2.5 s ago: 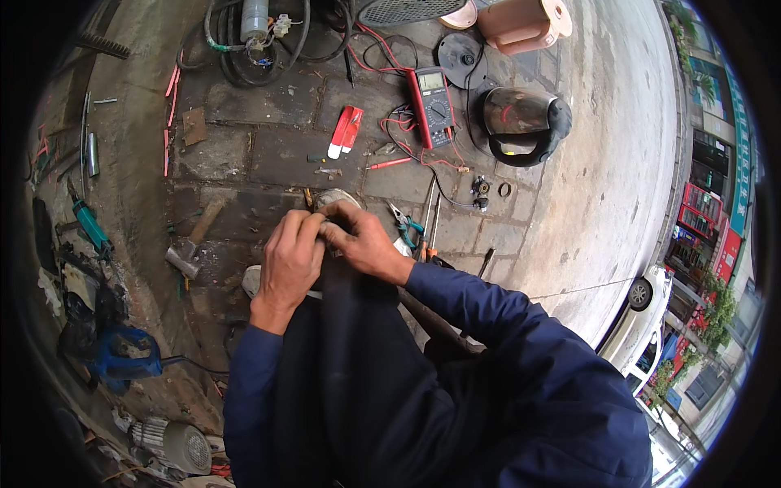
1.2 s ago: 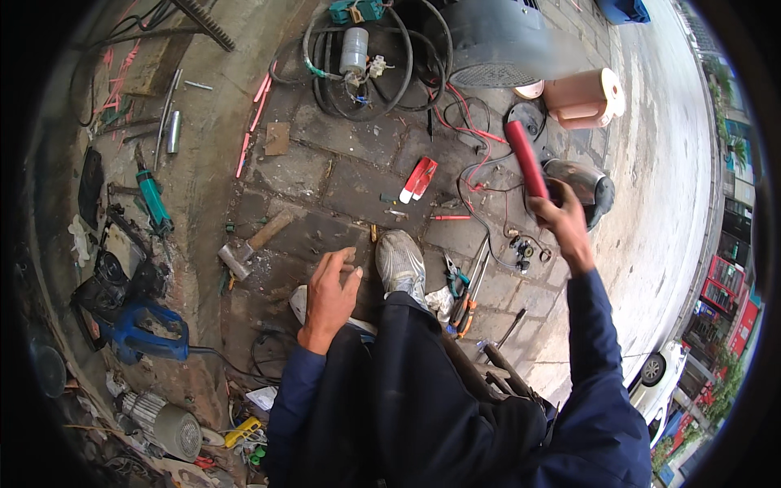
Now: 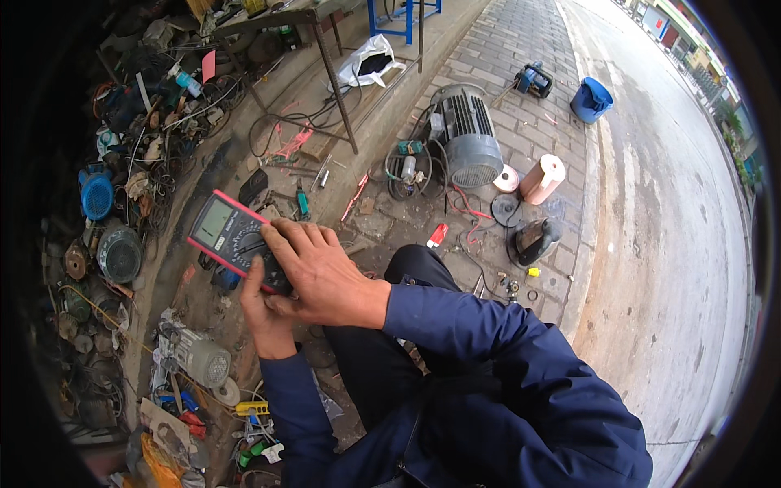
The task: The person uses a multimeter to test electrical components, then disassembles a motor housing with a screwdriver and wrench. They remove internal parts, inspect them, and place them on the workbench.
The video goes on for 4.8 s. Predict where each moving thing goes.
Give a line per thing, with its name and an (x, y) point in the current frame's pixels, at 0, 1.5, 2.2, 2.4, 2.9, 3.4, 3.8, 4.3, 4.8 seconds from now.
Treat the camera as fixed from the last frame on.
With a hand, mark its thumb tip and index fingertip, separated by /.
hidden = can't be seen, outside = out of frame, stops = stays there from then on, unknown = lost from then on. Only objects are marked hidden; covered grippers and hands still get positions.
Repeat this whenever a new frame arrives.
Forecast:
red digital multimeter with leads: (239, 240) (229, 372) (271, 373) (299, 360) (301, 387) (274, 401) (249, 357) (240, 341) (253, 350)
left hand: (251, 259)/(265, 236) (224, 384)/(235, 359) (270, 385)/(274, 364) (307, 373)/(309, 358) (314, 404)/(311, 388) (276, 419)/(281, 396) (254, 369)/(255, 345) (224, 363)/(238, 336) (240, 375)/(253, 345)
right hand: (282, 297)/(272, 222) (473, 220)/(476, 216) (437, 158)/(433, 160) (343, 171)/(338, 171) (301, 206)/(295, 206) (471, 185)/(473, 186) (325, 273)/(313, 264) (280, 356)/(275, 337) (262, 369)/(262, 359)

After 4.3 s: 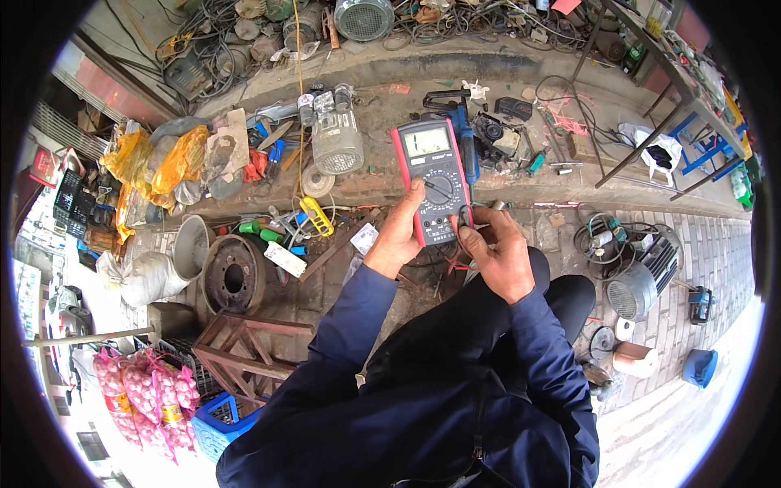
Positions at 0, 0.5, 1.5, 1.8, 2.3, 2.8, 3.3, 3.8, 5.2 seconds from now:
red digital multimeter with leads: (433, 181) (432, 198) (429, 213) (434, 213) (430, 211) (427, 209) (428, 208) (430, 205) (371, 85)
left hand: (411, 177)/(442, 177) (405, 198)/(436, 195) (406, 214)/(433, 209) (407, 213)/(433, 211) (403, 214)/(432, 208) (403, 215)/(433, 206) (405, 213)/(433, 204) (407, 210)/(435, 203) (390, 100)/(382, 81)
right hand: (463, 232)/(471, 216) (439, 220)/(451, 216) (435, 232)/(451, 231) (435, 231)/(452, 232) (432, 229)/(449, 233) (432, 225)/(448, 232) (432, 224)/(449, 230) (436, 226)/(449, 227) (536, 189)/(539, 188)

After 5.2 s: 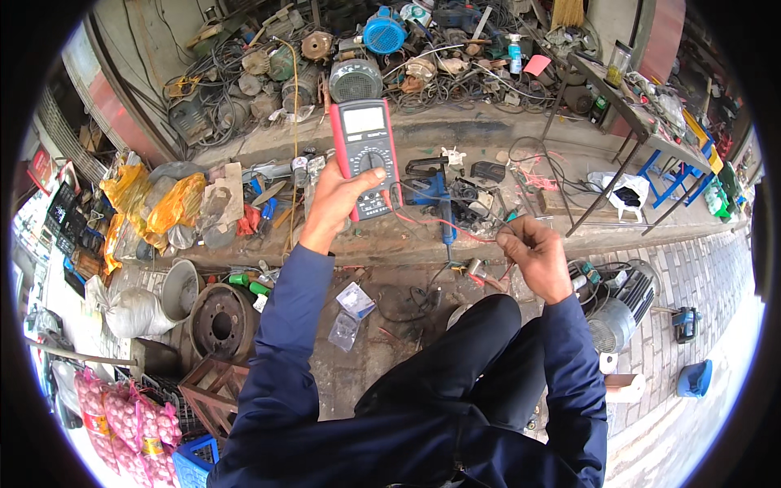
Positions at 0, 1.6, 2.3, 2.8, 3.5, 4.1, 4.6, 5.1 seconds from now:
red digital multimeter with leads: (366, 159) (402, 270) (471, 219) (451, 323) (559, 258) (598, 246) (673, 104) (665, 120)
left hand: (381, 172)/(375, 155) (389, 282)/(411, 256) (470, 233)/(470, 214) (439, 317)/(469, 302) (554, 268)/(556, 247) (584, 245)/(588, 238) (549, 229)/(552, 229) (545, 216)/(546, 219)
right hand: (499, 241)/(502, 240) (452, 240)/(458, 230) (498, 279)/(501, 270) (507, 315)/(505, 302) (590, 262)/(576, 247) (599, 247)/(605, 241) (674, 95)/(673, 96) (678, 107)/(691, 124)

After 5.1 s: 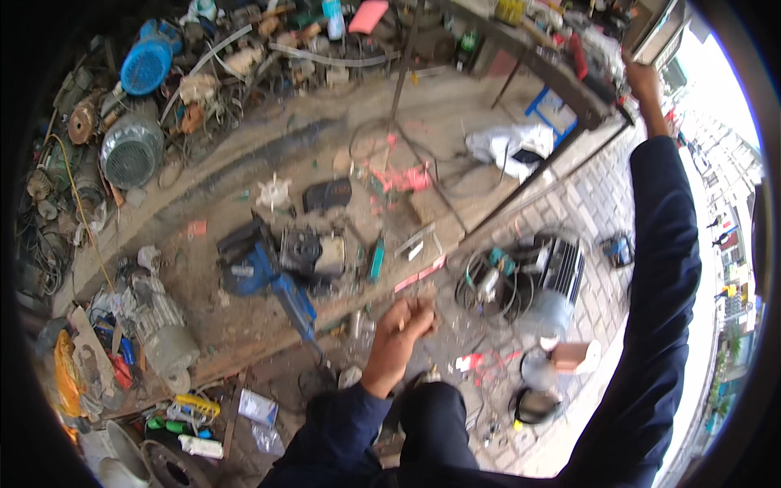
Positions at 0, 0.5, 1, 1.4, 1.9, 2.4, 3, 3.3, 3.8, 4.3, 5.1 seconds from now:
long black-handled screwdriver: hidden (459, 433) (459, 433) (467, 421) (471, 403) (476, 414) hidden hidden hidden hidden hidden
teal pliers and orange screwdriver bunch: hidden (455, 426) (455, 426) (454, 421) (474, 393) (480, 399) hidden hidden hidden hidden hidden
left hand: (427, 309)/(430, 307) (278, 347)/(280, 338) (316, 477)/(313, 480) (310, 480)/(309, 483) (319, 480)/(319, 482) outside (335, 439)/(336, 440) (330, 445)/(332, 445) (326, 451)/(328, 452) (254, 415)/(274, 374) (290, 321)/(302, 305)
right hand: (614, 48)/(630, 69) (483, 428)/(485, 420) (447, 442)/(459, 440) (441, 434)/(458, 436) (463, 412)/(481, 408) (464, 458)/(472, 455) (487, 334)/(489, 330) outside outside/(291, 485) (247, 436)/(238, 406) (420, 261)/(414, 258)

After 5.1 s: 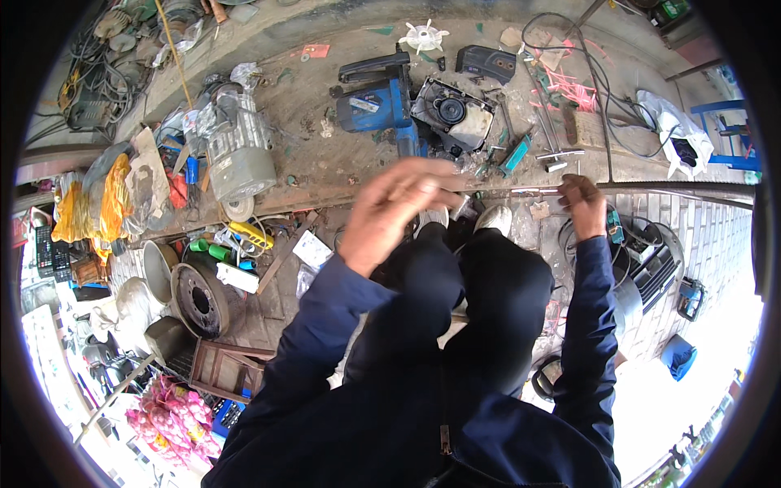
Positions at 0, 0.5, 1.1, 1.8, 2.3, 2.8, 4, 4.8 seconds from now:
blue electric chainsaw body: (381, 110) (381, 110) (389, 113) (331, 133) (324, 127) stops
black motor housing with pulley and tank: (454, 117) (454, 117) (454, 117) (454, 117) (454, 117) (455, 122) (432, 130) (430, 124)
left hand: (431, 186)/(449, 171) (358, 143)/(346, 114) (366, 133)/(366, 89) (309, 150)/(302, 105) (353, 125)/(358, 87) (407, 112)/(438, 81) (408, 177)/(385, 133) (437, 174)/(394, 145)
right hand: (567, 182)/(562, 175) (459, 198)/(460, 192) (400, 194)/(418, 174) (360, 200)/(368, 180) (495, 168)/(498, 163) (490, 158)/(493, 153) (480, 123)/(473, 114) (464, 95)/(455, 84)

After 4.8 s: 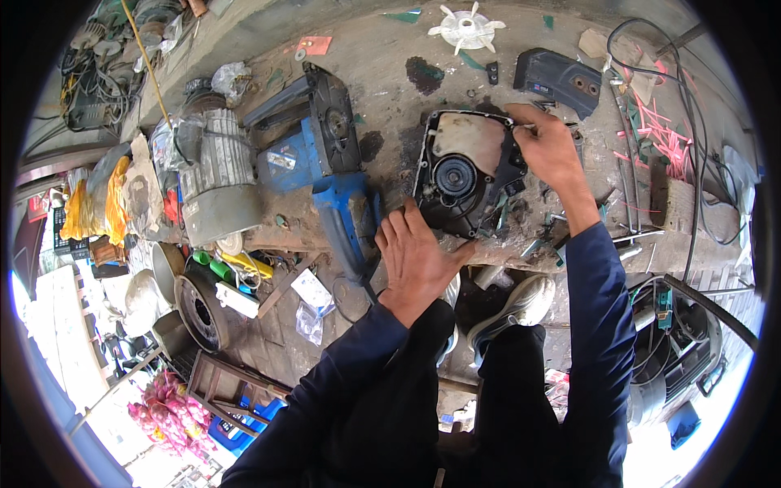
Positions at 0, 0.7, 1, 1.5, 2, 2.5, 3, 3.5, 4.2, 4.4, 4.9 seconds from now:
long black-handled screwdriver: hidden hidden hidden hidden hidden (512, 407) (508, 406) (504, 443) (517, 281) (509, 277) (504, 278)
left hand: (467, 244)/(409, 198) (456, 238)/(415, 196) (430, 214)/(413, 197) (416, 208)/(417, 202) (426, 215)/(422, 207) (398, 255)/(401, 241) (413, 258)/(416, 245) (447, 283)/(452, 274) (444, 198)/(441, 172) (444, 199)/(441, 173) (449, 202)/(444, 170)
right hand: (522, 127)/(510, 106) (550, 237)/(554, 221) (545, 273)/(546, 270) (539, 282)/(539, 280) (561, 324)/(557, 331) (530, 412)/(528, 415) (507, 401)/(501, 409) (495, 441)/(490, 446) (529, 326)/(531, 297) (514, 318)/(511, 304) (509, 315)/(502, 311)

